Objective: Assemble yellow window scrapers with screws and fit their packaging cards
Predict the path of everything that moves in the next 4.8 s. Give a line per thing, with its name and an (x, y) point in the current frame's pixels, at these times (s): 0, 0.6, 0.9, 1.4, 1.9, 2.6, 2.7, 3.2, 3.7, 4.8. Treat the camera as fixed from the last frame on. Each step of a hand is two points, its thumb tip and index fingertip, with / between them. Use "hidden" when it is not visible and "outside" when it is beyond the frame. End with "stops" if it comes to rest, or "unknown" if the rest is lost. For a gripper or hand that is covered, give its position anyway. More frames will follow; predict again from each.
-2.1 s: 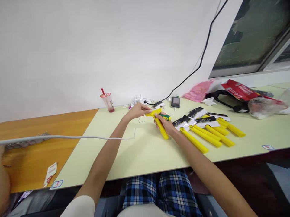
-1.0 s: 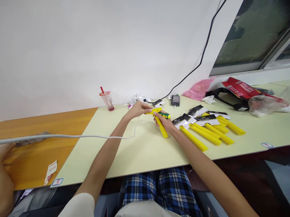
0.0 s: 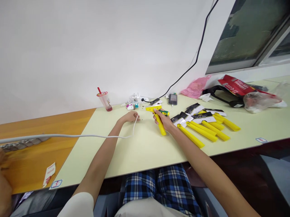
left hand: (141, 121)/(139, 118) (143, 121)/(142, 120) (142, 120)/(141, 119) (142, 105)/(139, 106) (154, 113)/(152, 113) (137, 122)/(137, 120) (138, 122)/(138, 120) (139, 122)/(138, 121) (141, 108)/(139, 110) (149, 115)/(149, 112)
right hand: (154, 109)/(157, 112) (153, 110)/(156, 112) (153, 110)/(156, 112) (150, 112)/(153, 114) (147, 116)/(151, 116) stops

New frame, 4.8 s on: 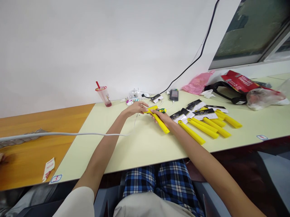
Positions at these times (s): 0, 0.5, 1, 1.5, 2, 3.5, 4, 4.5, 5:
yellow window scraper: (159, 119) (158, 119) (159, 117) (161, 113) (160, 113) (159, 117) stops
green and yellow screwdriver: (160, 110) (161, 110) (163, 108) (168, 107) (167, 107) (163, 109) stops
left hand: (149, 111)/(149, 108) (150, 110)/(150, 108) (151, 105)/(149, 103) (153, 106)/(156, 104) (154, 107)/(160, 102) (151, 103)/(148, 106) (151, 103)/(148, 107) (151, 103)/(149, 107) (153, 107)/(154, 104)
right hand: (149, 110)/(152, 111) (149, 109)/(153, 110) (152, 106)/(153, 107) (158, 101)/(159, 103) (157, 102)/(160, 103) (151, 106)/(153, 108) stops

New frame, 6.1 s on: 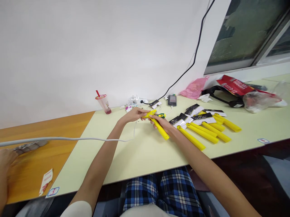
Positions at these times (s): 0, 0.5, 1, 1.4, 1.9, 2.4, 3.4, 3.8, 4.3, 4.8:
yellow window scraper: (158, 125) (158, 124) (158, 125) (158, 125) (164, 119) (186, 85) (186, 90) (206, 87) (205, 88) (194, 87)
green and yellow screwdriver: (160, 115) (160, 115) (161, 115) (160, 115) (168, 110) (198, 77) (197, 82) (222, 79) (220, 79) (207, 77)
left hand: (149, 115)/(152, 112) (149, 114)/(150, 112) (150, 112)/(149, 114) (150, 111)/(149, 113) (153, 98)/(154, 102) (174, 108)/(175, 103) (172, 107)/(171, 103) (176, 108)/(176, 103) (173, 108)/(170, 104) (173, 109)/(171, 102)
right hand: (149, 116)/(150, 116) (149, 115)/(150, 115) (149, 114)/(151, 116) (148, 115)/(152, 116) (156, 108)/(159, 110) (186, 66)/(183, 75) (182, 75)/(183, 83) (204, 70)/(200, 80) (203, 70)/(199, 80) (191, 70)/(188, 81)

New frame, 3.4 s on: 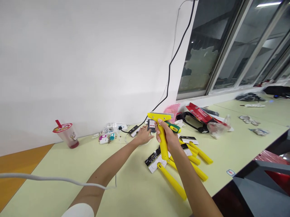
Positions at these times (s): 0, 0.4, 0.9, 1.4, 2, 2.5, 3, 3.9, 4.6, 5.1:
yellow window scraper: (162, 134) (181, 138) (180, 140) (169, 138) (171, 139) (170, 139) (159, 127) (136, 155) (130, 145) (128, 150)
green and yellow screwdriver: (171, 126) (193, 131) (191, 132) (180, 129) (181, 130) (181, 130) (170, 122) (138, 147) (136, 136) (129, 138)
left hand: (152, 135)/(150, 130) (156, 135)/(156, 130) (153, 136)/(150, 130) (153, 137)/(151, 129) (152, 137)/(150, 130) (152, 137)/(149, 130) (142, 133)/(141, 134) (114, 148)/(114, 144) (123, 136)/(119, 126) (118, 136)/(118, 134)
right hand: (157, 119)/(159, 123) (176, 120)/(174, 126) (175, 122)/(173, 127) (164, 120)/(163, 127) (166, 121)/(164, 127) (165, 121)/(164, 126) (154, 111)/(154, 117) (128, 145)/(131, 147) (124, 131)/(127, 134) (117, 139)/(120, 140)

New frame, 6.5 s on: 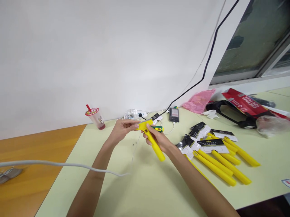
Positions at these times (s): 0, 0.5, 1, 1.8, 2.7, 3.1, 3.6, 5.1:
yellow window scraper: (152, 140) (148, 158) (141, 170) (134, 171) (152, 150) (152, 149) hidden (155, 146)
green and yellow screwdriver: (156, 128) (139, 145) (144, 146) (144, 149) (156, 134) (158, 132) (164, 125) (130, 132)
left hand: (141, 126)/(141, 122) (141, 134)/(142, 132) (139, 130)/(143, 120) (130, 142)/(129, 141) (165, 140)/(165, 143) (163, 134)/(168, 136) (170, 130)/(175, 125) (132, 124)/(131, 123)
right hand: (145, 125)/(144, 129) (144, 143)/(136, 142) (140, 147)/(132, 138) (129, 148)/(130, 142) (144, 137)/(147, 136) (146, 137)/(148, 136) unknown

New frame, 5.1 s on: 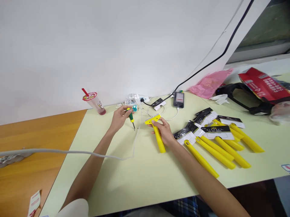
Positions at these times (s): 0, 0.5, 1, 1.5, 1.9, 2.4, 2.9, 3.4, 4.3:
green and yellow screwdriver: (131, 118) (130, 114) (145, 102) (151, 104) (151, 106) (152, 107) (155, 109) (154, 108) (157, 108)
left hand: (133, 110)/(131, 108) (131, 105)/(129, 104) (147, 91)/(145, 88) (154, 94)/(151, 91) (156, 97)/(152, 94) (158, 98)/(154, 94) (161, 101)/(159, 97) (160, 101)/(158, 97) (162, 110)/(170, 103)

